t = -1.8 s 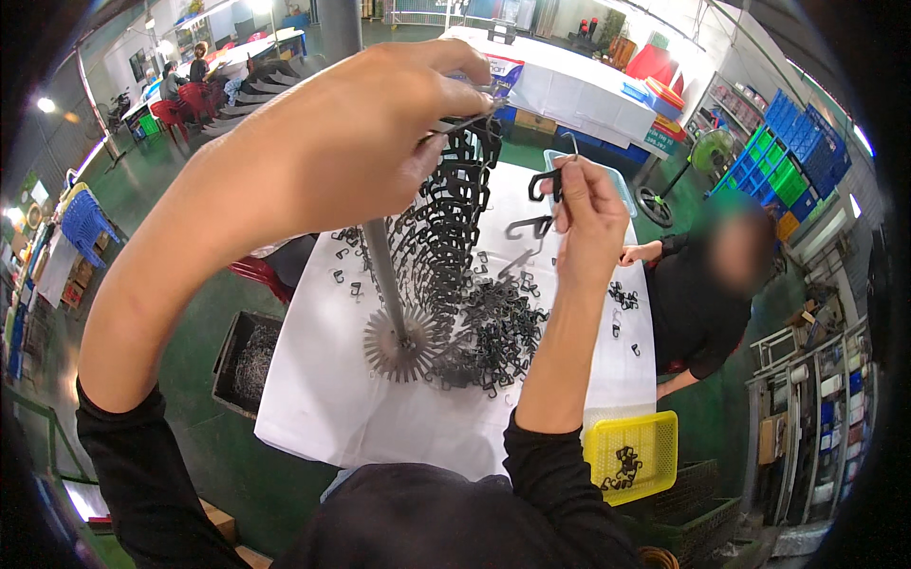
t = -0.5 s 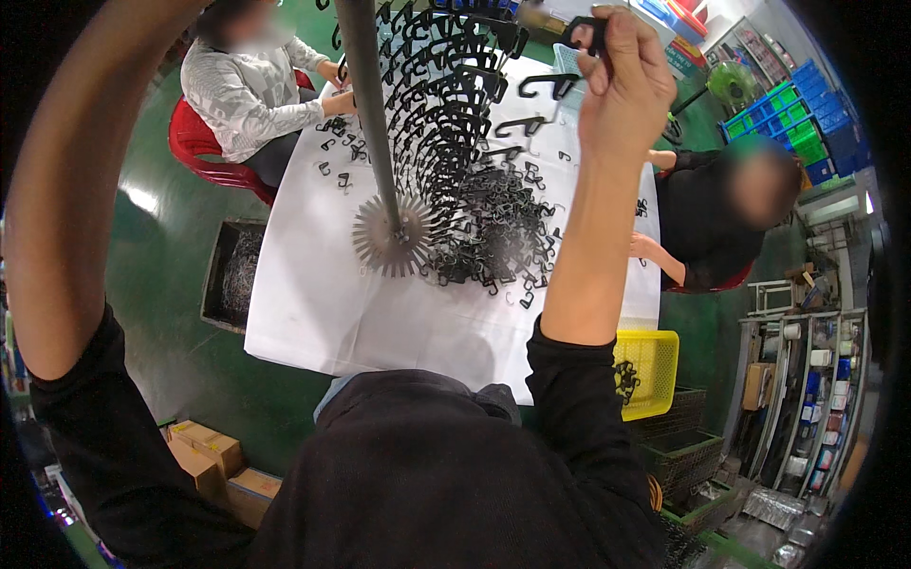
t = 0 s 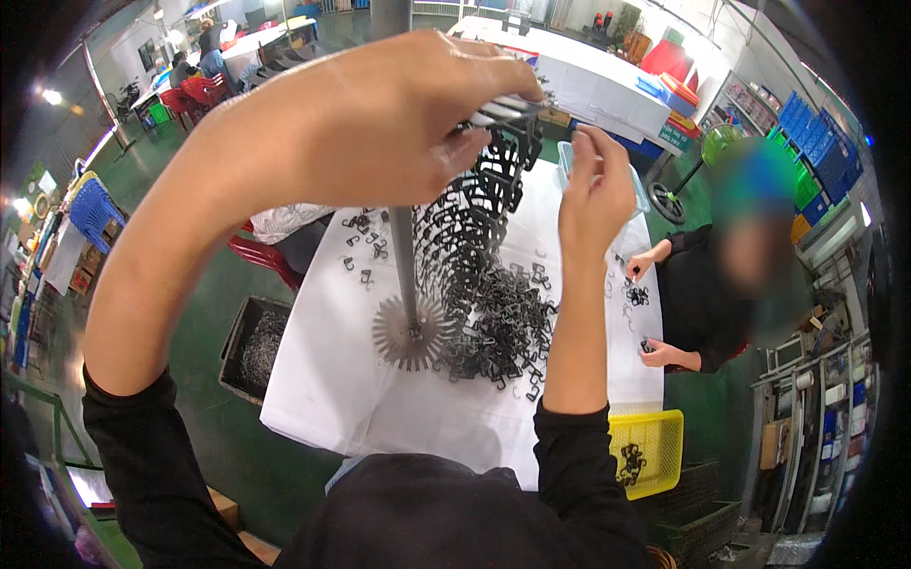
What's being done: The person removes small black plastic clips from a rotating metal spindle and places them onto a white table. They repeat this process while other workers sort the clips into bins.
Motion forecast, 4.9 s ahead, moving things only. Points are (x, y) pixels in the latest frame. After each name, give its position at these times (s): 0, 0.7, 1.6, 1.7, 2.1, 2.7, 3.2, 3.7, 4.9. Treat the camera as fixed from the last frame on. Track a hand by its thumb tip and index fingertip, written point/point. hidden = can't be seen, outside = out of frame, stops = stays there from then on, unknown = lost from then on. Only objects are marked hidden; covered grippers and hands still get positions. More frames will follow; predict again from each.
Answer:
metal spindle rack with toothed discs: (401, 242) (371, 230) (377, 228) (374, 224) (369, 218) (377, 226) (374, 223) (376, 234) (390, 231)
left hand: (458, 130)/(528, 90) (473, 134)/(491, 106) (459, 119)/(493, 89) (448, 111)/(490, 84) (425, 131)/(483, 90) (450, 116)/(492, 78) (413, 129)/(498, 90) (452, 130)/(498, 95) (453, 126)/(504, 95)
right hand: (555, 148)/(568, 139) (571, 154)/(561, 145) (498, 141)/(498, 130) (541, 152)/(528, 147) (580, 182)/(599, 171) (531, 146)/(521, 147) (574, 184)/(589, 170) (501, 140)/(493, 133) (508, 139)/(513, 131)

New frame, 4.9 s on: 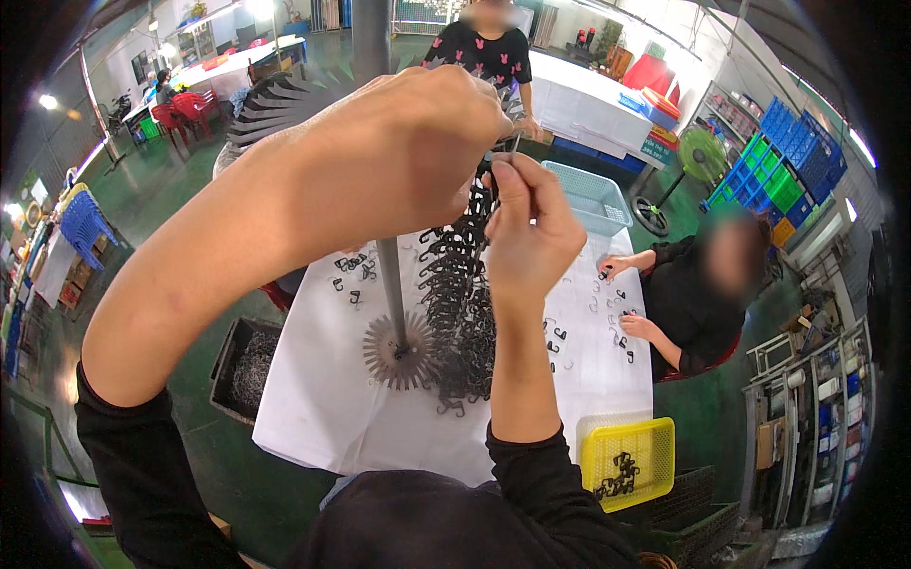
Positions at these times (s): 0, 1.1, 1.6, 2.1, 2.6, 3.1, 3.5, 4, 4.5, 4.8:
metal spindle rack with toothed discs: (387, 250) (378, 238) (372, 240) (375, 232) (382, 233) (381, 232) (383, 227) (390, 229) (373, 226) (373, 226)
chain of black clips: hidden hidden hidden (464, 255) (501, 252) hidden hidden hidden hidden hidden
left hand: (446, 152)/(492, 123) (443, 141)/(483, 108) (408, 143)/(469, 106) (438, 133)/(469, 103) (436, 130)/(482, 103) (438, 146)/(475, 102) (438, 131)/(476, 98) (434, 152)/(479, 95) (411, 123)/(456, 94) (413, 139)/(451, 90)
right hand: (495, 163)/(500, 155) (472, 158)/(484, 142) (546, 196)/(546, 191) (472, 136)/(484, 127) (552, 160)/(544, 151) (507, 162)/(523, 141) (565, 161)/(553, 155) (532, 164)/(551, 144) (593, 183)/(583, 177) (564, 188)/(574, 172)

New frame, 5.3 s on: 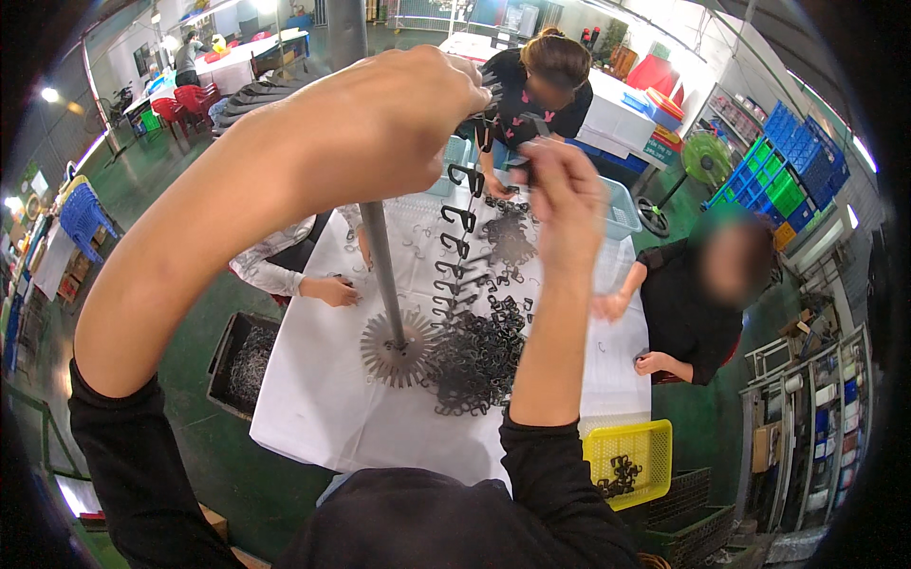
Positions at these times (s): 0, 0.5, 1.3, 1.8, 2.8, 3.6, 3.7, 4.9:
metal spindle rack with toothed discs: (376, 230) (369, 242) (374, 258) (293, 275) (48, 320) (33, 418) (33, 418) (79, 437)
chain of black clips: (455, 242) (455, 242) (545, 290) hidden hidden hidden hidden hidden
left hand: (430, 121)/(477, 92) (420, 148)/(469, 87) (428, 145)/(475, 109) (298, 196)/(355, 149) unknown
right hand: (539, 152)/(533, 145) (580, 202)/(595, 185) (592, 220)/(597, 214) (332, 191)/(354, 179) (52, 295)/(61, 297) (111, 380)/(110, 372) (111, 379)/(111, 371) (243, 372)/(247, 371)

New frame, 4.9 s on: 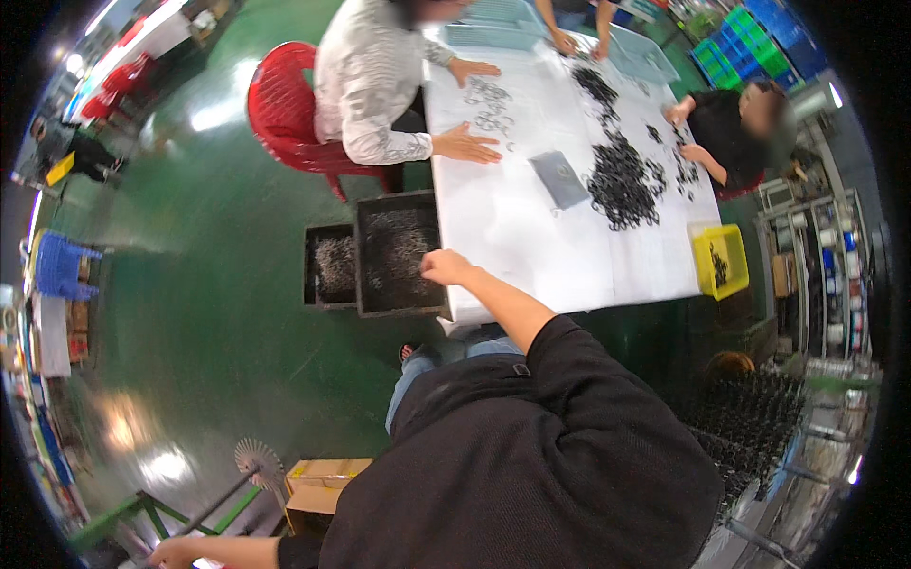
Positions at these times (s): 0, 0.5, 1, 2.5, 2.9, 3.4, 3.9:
metal spindle rack with toothed discs: (214, 509) (307, 432) stops
gray square pad: (559, 179) (559, 179) (561, 178) (533, 269) (519, 257) (510, 235) (503, 242)
left hand: (155, 529)/(150, 541) (512, 274)/(512, 251) (545, 206)/(510, 197) (519, 302)/(499, 302) (509, 288)/(491, 291) (498, 253)/(490, 253) (491, 247)/(479, 253)
right hand: (425, 276)/(423, 274) (596, 262)/(612, 245) (588, 226)/(627, 220) (600, 209)/(618, 215) (610, 189)/(626, 188) (622, 284)/(651, 274) (755, 528)/(754, 556)

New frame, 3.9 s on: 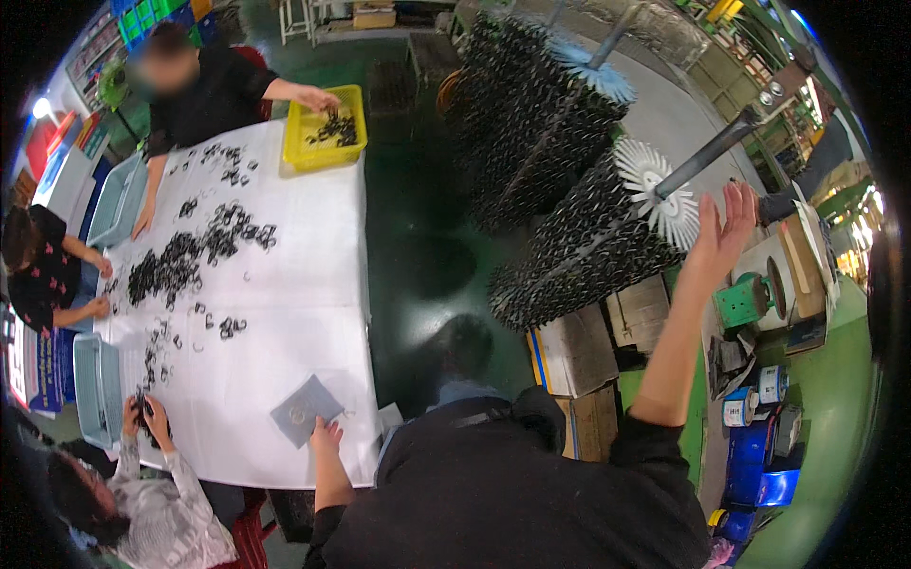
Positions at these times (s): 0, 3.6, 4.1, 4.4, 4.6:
spindle rack loaded with black clips: (598, 242) hidden (231, 466) (236, 473) (236, 478)
left hand: (314, 414)/(322, 420) (425, 458)/outside (109, 283)/(19, 271) unknown

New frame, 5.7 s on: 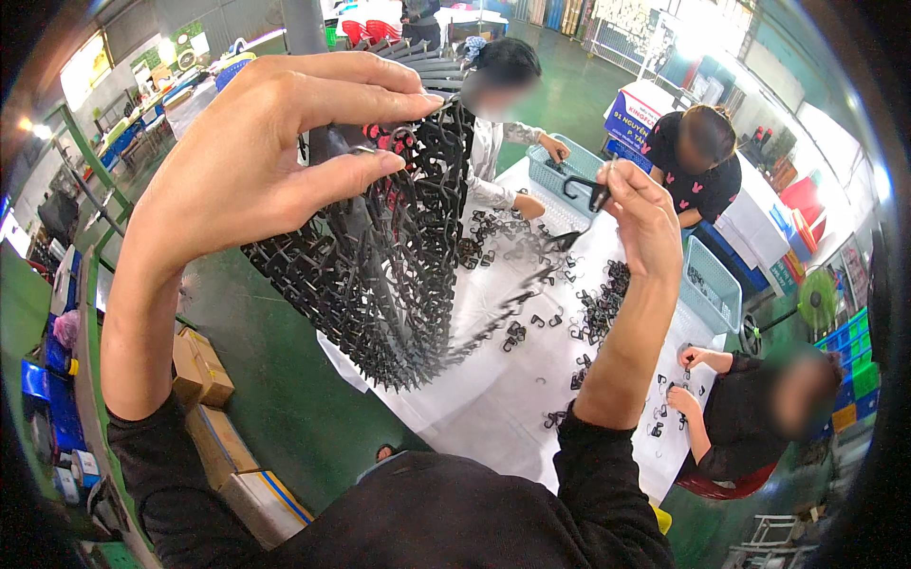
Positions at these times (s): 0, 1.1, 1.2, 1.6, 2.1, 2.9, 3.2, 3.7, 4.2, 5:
spindle rack loaded with black clips: (370, 242) (425, 254) (423, 248) (428, 247) (410, 258) (391, 246) (410, 251) (419, 266) (415, 257) (410, 245)
chain of black clips: hidden (482, 260) (495, 274) (541, 301) hidden hidden hidden hidden hidden hidden
chain of black clips: hidden hidden hidden hidden (479, 264) (563, 285) hidden hidden hidden hidden
left hand: (369, 165)/(420, 107) (413, 149)/(478, 94) (413, 147)/(477, 90) (396, 162)/(475, 99) (434, 161)/(502, 97) (416, 177)/(477, 93) (452, 185)/(497, 86) (444, 112)/(507, 88) (444, 147)/(516, 91) (448, 107)/(513, 85)
right hand: (613, 177)/(600, 181) (485, 153)/(469, 150) (521, 143)/(507, 142) (582, 203)/(592, 195) (493, 157)/(510, 138) (623, 197)/(624, 194) (583, 194)/(601, 175) (530, 171)/(512, 163) (635, 255)/(650, 242) (579, 159)/(566, 154)

